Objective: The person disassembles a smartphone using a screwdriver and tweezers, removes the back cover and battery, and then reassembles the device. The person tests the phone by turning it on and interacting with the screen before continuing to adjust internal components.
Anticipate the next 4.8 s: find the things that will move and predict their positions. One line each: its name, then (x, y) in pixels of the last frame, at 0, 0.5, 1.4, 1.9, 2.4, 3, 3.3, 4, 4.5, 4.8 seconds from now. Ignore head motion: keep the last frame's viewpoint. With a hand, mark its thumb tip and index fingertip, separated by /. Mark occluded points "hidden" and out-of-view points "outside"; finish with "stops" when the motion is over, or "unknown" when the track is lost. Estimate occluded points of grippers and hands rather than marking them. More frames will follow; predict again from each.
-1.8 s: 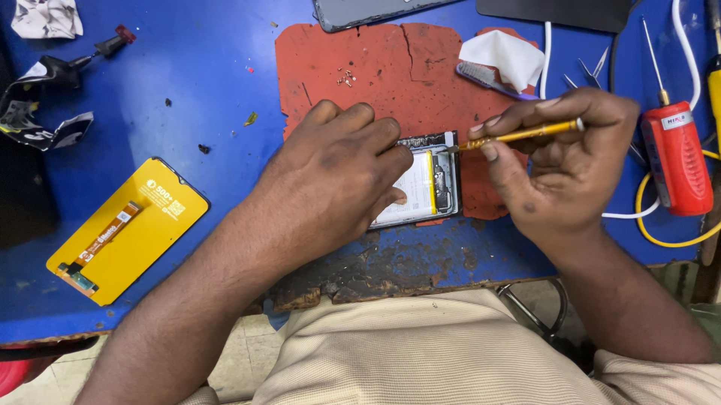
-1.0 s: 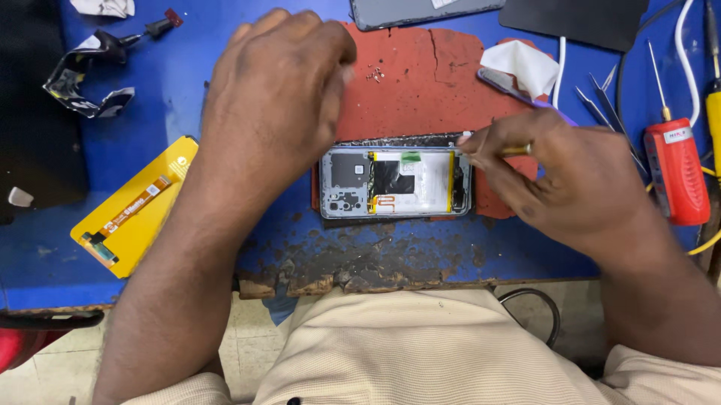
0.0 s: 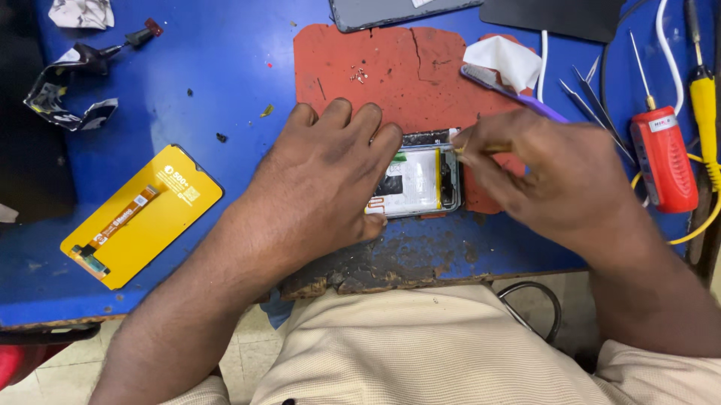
gold precision screwdriver: (487, 150) (498, 127) (484, 28) (508, 80) (496, 93) (486, 106) (474, 116) (396, 152) (398, 152) (385, 150)
opened smartphone with exposed battery: (394, 181) (397, 180) (410, 166) (410, 166) (410, 166) (410, 166) (408, 170) (389, 177) stops
left hand: (373, 225)/(377, 151) (379, 222)/(380, 151) (376, 105)/(361, 68) (390, 112)/(372, 100) (385, 116)/(371, 105) (388, 122)/(376, 108) (367, 171)/(366, 111) (340, 171)/(337, 141) stops
right hand: (469, 160)/(481, 136) (479, 140)/(506, 104) (448, 41)/outside (475, 90)/(558, 55) (460, 101)/(540, 76) (458, 112)/(522, 80) (445, 132)/(493, 90) (397, 166)/(410, 148) (382, 167)/(393, 141) (380, 168)/(381, 137)

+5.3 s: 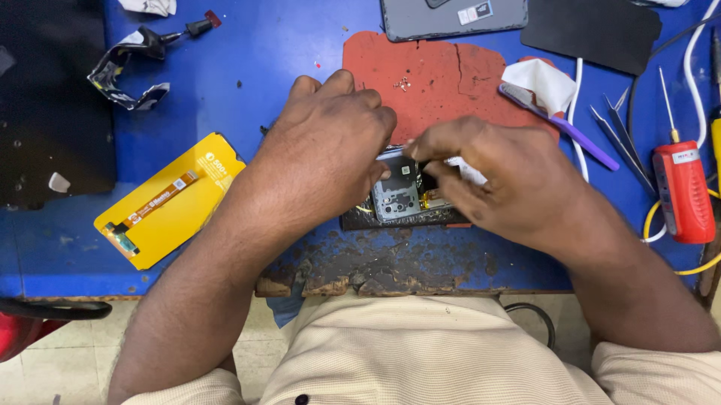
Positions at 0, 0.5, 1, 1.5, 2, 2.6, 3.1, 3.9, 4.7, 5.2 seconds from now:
gold precision screwdriver: (452, 110) (475, 65) (516, 83) (527, 98) (522, 108) (483, 188) (459, 196) hidden (544, 132) (542, 137)
opened smartphone with exposed battery: (420, 180) (441, 174) stops
left hand: (383, 176)/(376, 140) (376, 105)/(370, 94) (419, 127)/(413, 85) (425, 123)/(413, 106) (426, 128)/(414, 109) (409, 105)/(392, 92) (412, 106)/(396, 93) (418, 112)/(391, 87) (436, 132)/(404, 108) (445, 148)/(420, 122)
right hand: (419, 170)/(432, 139) (458, 74)/(492, 46) (483, 86)/(550, 61) (497, 100)/(574, 72) (496, 109)/(562, 96) (467, 189)/(496, 178) (448, 196)/(462, 192) (431, 211)/(429, 197) (499, 144)/(566, 114) (507, 142)/(593, 121)

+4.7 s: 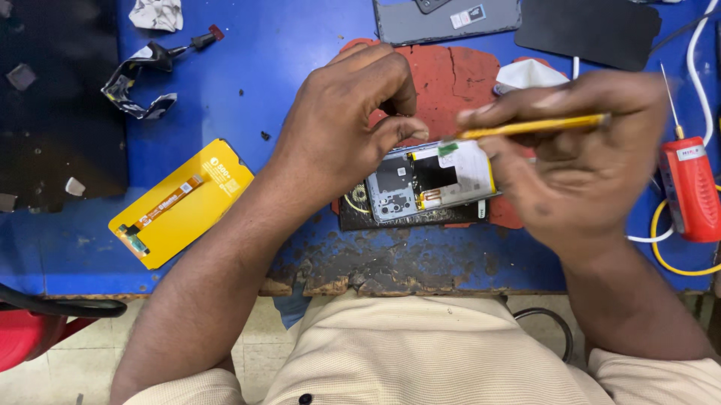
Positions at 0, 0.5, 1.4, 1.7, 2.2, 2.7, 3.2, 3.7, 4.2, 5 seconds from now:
gold precision screwdriver: (524, 127) (522, 132) (555, 136) (503, 185) (451, 216) hidden hidden hidden hidden (543, 162)
left hand: (426, 133)/(393, 110) (435, 147)/(408, 124) (428, 142)/(409, 116) (409, 112)/(391, 92) (405, 93)/(384, 84) (425, 96)/(370, 91) (416, 108)/(377, 89) (421, 111)/(394, 91) (432, 127)/(397, 110) (458, 165)/(421, 133)
right hand: (483, 141)/(543, 109) (491, 139)/(567, 114) (515, 143)/(606, 120) (490, 186)/(530, 186) (446, 220)/(461, 214) (443, 235)/(450, 222) (438, 243)/(439, 224) (439, 242)/(433, 228) (442, 246)/(426, 230) (514, 166)/(598, 143)

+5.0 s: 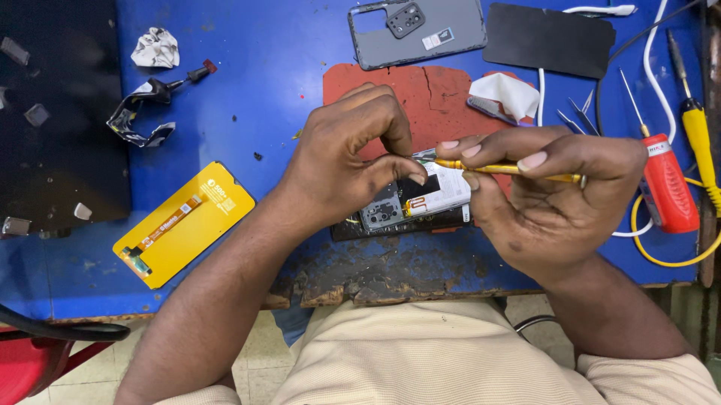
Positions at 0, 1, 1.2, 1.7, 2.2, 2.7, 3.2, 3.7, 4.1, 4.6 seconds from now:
gold precision screwdriver: (500, 169) (393, 170) (390, 169) (369, 173) (398, 141) (427, 109) (456, 77) (462, 83) (485, 88) (492, 105)
left hand: (429, 177)/(392, 150) (289, 43)/(294, 53) (287, 49)/(297, 53) (285, 52)/(298, 52) (284, 55)/(300, 56) (299, 42)/(302, 58) (302, 58)/(306, 50) (352, 95)/(350, 66) (398, 132)/(385, 117) (388, 125)/(369, 112)
right hand: (477, 174)/(544, 148) (380, 178)/(382, 151) (375, 179)/(378, 150) (354, 186)/(348, 158) (360, 194)/(355, 174) (367, 196)/(353, 178) (440, 84)/(470, 56) (440, 90)/(486, 61) (461, 99)/(522, 60) (472, 120)/(522, 90)

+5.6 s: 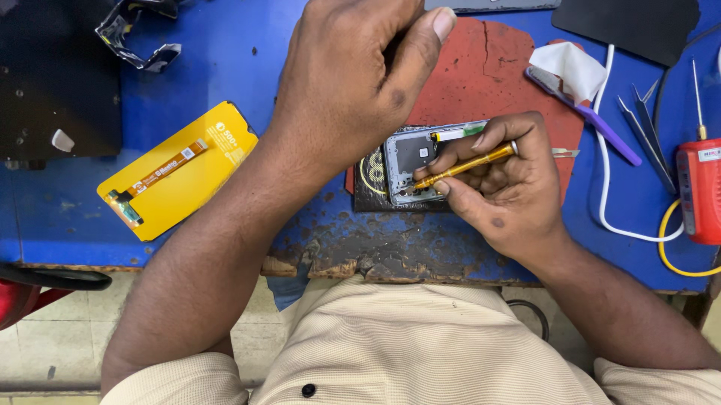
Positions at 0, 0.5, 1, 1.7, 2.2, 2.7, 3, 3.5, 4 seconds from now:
gold precision screwdriver: (464, 168) (466, 167) (463, 169) hidden hidden hidden hidden (615, 115) (584, 121)
left hand: (437, 16)/(401, 52) (438, 15)/(402, 51) (446, 13)/(406, 44) (441, 27)/(431, 19) (428, 35)/(431, 25) (434, 47)/(427, 38) (434, 51)/(424, 43) (453, 81)/(428, 66) (470, 124)/(451, 96)
right hand: (448, 183)/(481, 149) (451, 183)/(485, 146) (448, 183)/(482, 149) (413, 228)/(411, 208) (403, 226)/(406, 207) (411, 225)/(413, 205) (407, 222)/(408, 203) (553, 107)/(581, 95) (540, 117)/(635, 95)

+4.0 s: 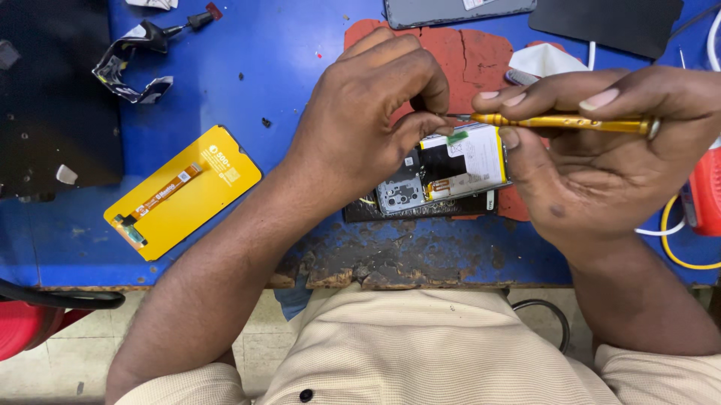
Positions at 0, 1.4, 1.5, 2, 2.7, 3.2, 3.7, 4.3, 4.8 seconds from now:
gold precision screwdriver: (558, 121) (614, 160) (579, 172) (525, 193) (502, 184) (524, 129) (553, 58) (498, 39) (507, 54)
opened smartphone with exposed battery: (444, 168) (440, 170) (425, 174) (429, 174) (430, 174) (430, 175) (399, 173) stops
left hand: (449, 129)/(423, 104) (414, 216)/(429, 141) (406, 224)/(418, 143) (417, 222)/(429, 142) (415, 220)/(424, 146) (415, 219)/(425, 140) (395, 80)/(402, 54) (370, 51)/(377, 48) (409, 82)/(401, 48)
right hand: (515, 119)/(605, 93) (576, 158)/(650, 143) (552, 174)/(608, 157) (500, 196)/(522, 196) (491, 203)/(515, 194) (494, 190)/(519, 175) (520, 71)/(576, 34) (474, 52)/(511, 25) (481, 65)/(529, 45)

